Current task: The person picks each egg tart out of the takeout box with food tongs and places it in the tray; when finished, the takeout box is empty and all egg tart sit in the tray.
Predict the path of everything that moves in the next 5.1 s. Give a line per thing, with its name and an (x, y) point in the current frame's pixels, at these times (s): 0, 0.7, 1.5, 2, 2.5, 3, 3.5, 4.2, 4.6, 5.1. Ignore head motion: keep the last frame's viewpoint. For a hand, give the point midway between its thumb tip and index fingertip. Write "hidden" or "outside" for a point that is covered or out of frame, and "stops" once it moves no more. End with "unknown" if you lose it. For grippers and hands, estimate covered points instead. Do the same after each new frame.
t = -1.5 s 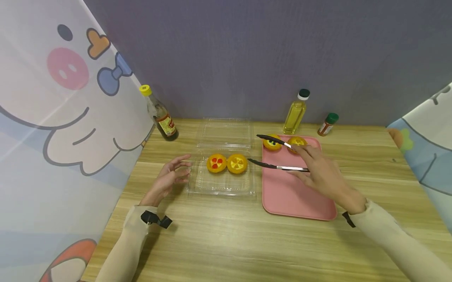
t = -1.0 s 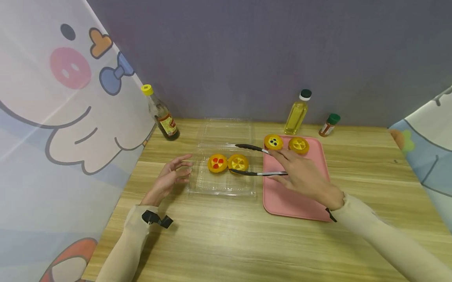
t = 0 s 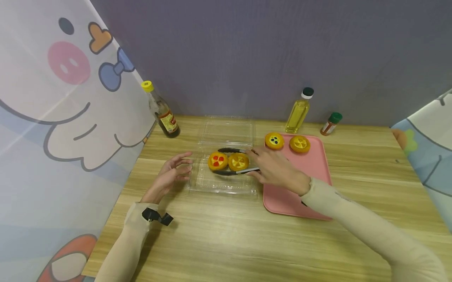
black-tipped metal food tongs: (249, 161) (242, 163) (240, 168) (240, 168) (240, 168) (242, 168) (261, 166) (292, 161) (302, 164) (304, 168)
egg tart with red topping: (218, 161) (215, 165) (212, 169) (213, 170) (212, 169) (213, 167) (230, 162) (261, 151) (273, 154) (277, 158)
right hand: (246, 165) (240, 166) (238, 171) (236, 172) (235, 172) (240, 171) (260, 169) (293, 164) (305, 168) (309, 173)

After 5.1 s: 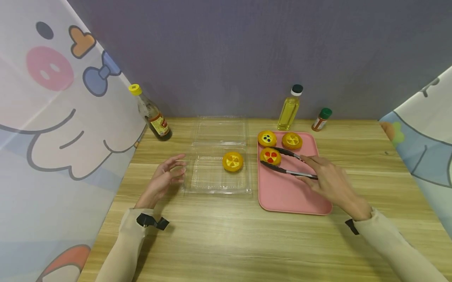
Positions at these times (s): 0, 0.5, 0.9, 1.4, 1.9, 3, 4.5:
black-tipped metal food tongs: (297, 165) (295, 166) (295, 166) (295, 167) (295, 164) (261, 163) (246, 169)
egg tart with yellow topping: (233, 161) (233, 161) (233, 161) (233, 161) (233, 161) (233, 161) (220, 170)
right hand: (302, 170) (300, 171) (300, 171) (301, 172) (300, 168) (263, 166) (244, 172)

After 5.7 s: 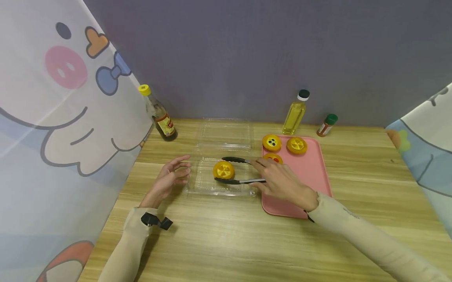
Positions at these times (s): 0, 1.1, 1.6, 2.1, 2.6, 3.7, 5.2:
black-tipped metal food tongs: (251, 172) (250, 170) (262, 168) (283, 167) (303, 168) (322, 175) (324, 177)
egg tart with yellow topping: (224, 171) (223, 167) (232, 160) (252, 156) (272, 156) (294, 162) (296, 164)
right hand: (249, 174) (249, 172) (263, 171) (285, 170) (306, 173) (328, 180) (334, 183)

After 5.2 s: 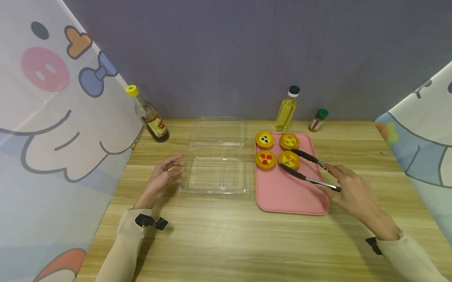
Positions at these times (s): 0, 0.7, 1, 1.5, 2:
black-tipped metal food tongs: (316, 173) (339, 166) (347, 161) (352, 161) (349, 165)
right hand: (326, 178) (347, 170) (355, 165) (361, 162) (356, 165)

